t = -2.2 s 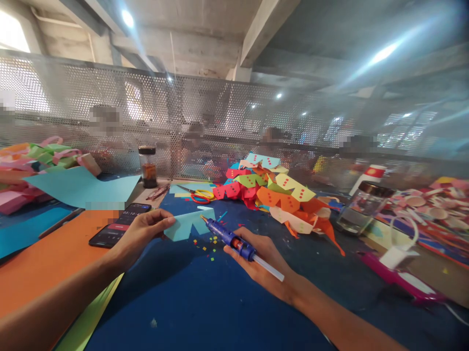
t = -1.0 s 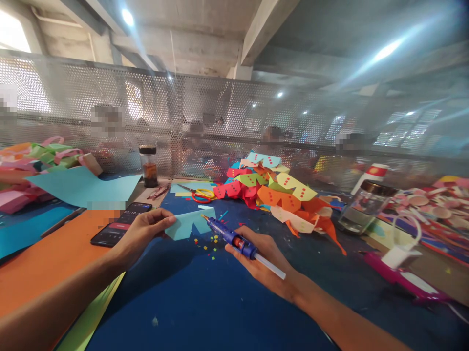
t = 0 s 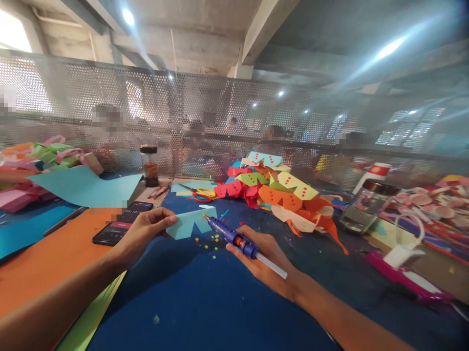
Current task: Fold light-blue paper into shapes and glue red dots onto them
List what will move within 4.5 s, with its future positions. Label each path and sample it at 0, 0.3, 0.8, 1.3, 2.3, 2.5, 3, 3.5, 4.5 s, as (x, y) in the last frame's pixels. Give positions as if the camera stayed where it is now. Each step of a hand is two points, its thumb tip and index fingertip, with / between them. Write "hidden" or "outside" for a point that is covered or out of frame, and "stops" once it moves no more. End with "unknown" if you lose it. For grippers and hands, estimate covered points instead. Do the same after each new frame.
right hand: (230, 248)/(234, 244) (229, 247)/(233, 244) (232, 247)/(234, 242) (232, 247)/(235, 242) (231, 246)/(237, 245) (229, 247)/(237, 246) (228, 246)/(239, 246) (228, 245)/(241, 247) (229, 244)/(243, 248)

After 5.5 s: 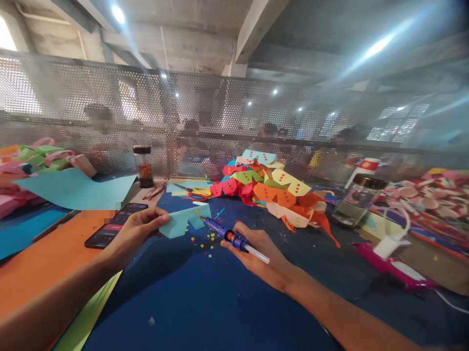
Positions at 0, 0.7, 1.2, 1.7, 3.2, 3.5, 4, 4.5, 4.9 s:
folded light-blue notched paper shape: (185, 220) (181, 213) (174, 202) (174, 201) (175, 206) (178, 211) (183, 216) stops
blue hot glue gun: (225, 233) (234, 224) (230, 219) (208, 221) (233, 214) (236, 215) (229, 232) stops
left hand: (172, 216)/(168, 220) (169, 211)/(165, 215) (159, 203)/(157, 206) (158, 201)/(157, 206) (161, 205)/(160, 208) (166, 209)/(162, 214) (171, 213)/(166, 219) stops
right hand: (224, 243)/(238, 245) (226, 233)/(237, 240) (223, 230)/(231, 241) (203, 233)/(213, 244) (226, 226)/(237, 241) (226, 229)/(237, 246) (222, 240)/(232, 244) (222, 241)/(235, 246) (223, 241)/(236, 247)

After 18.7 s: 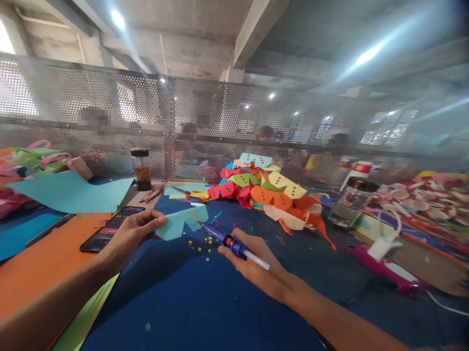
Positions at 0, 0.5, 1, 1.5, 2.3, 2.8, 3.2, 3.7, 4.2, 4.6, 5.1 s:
folded light-blue notched paper shape: (182, 220) (181, 221) (182, 220) (181, 221) (178, 215) (175, 210) stops
blue hot glue gun: (226, 240) (225, 240) (226, 240) (226, 239) (233, 231) (219, 235) (213, 239) stops
left hand: (169, 218)/(164, 224) (169, 218)/(164, 223) (171, 221)/(165, 223) (170, 218)/(164, 223) (165, 214)/(160, 219) (161, 210)/(159, 213) stops
right hand: (222, 249)/(234, 253) (222, 246)/(236, 253) (222, 246)/(236, 253) (224, 246)/(238, 251) (224, 240)/(233, 246) (213, 250)/(218, 257) (210, 253)/(219, 261) (209, 251)/(216, 258) (207, 249)/(214, 256) stops

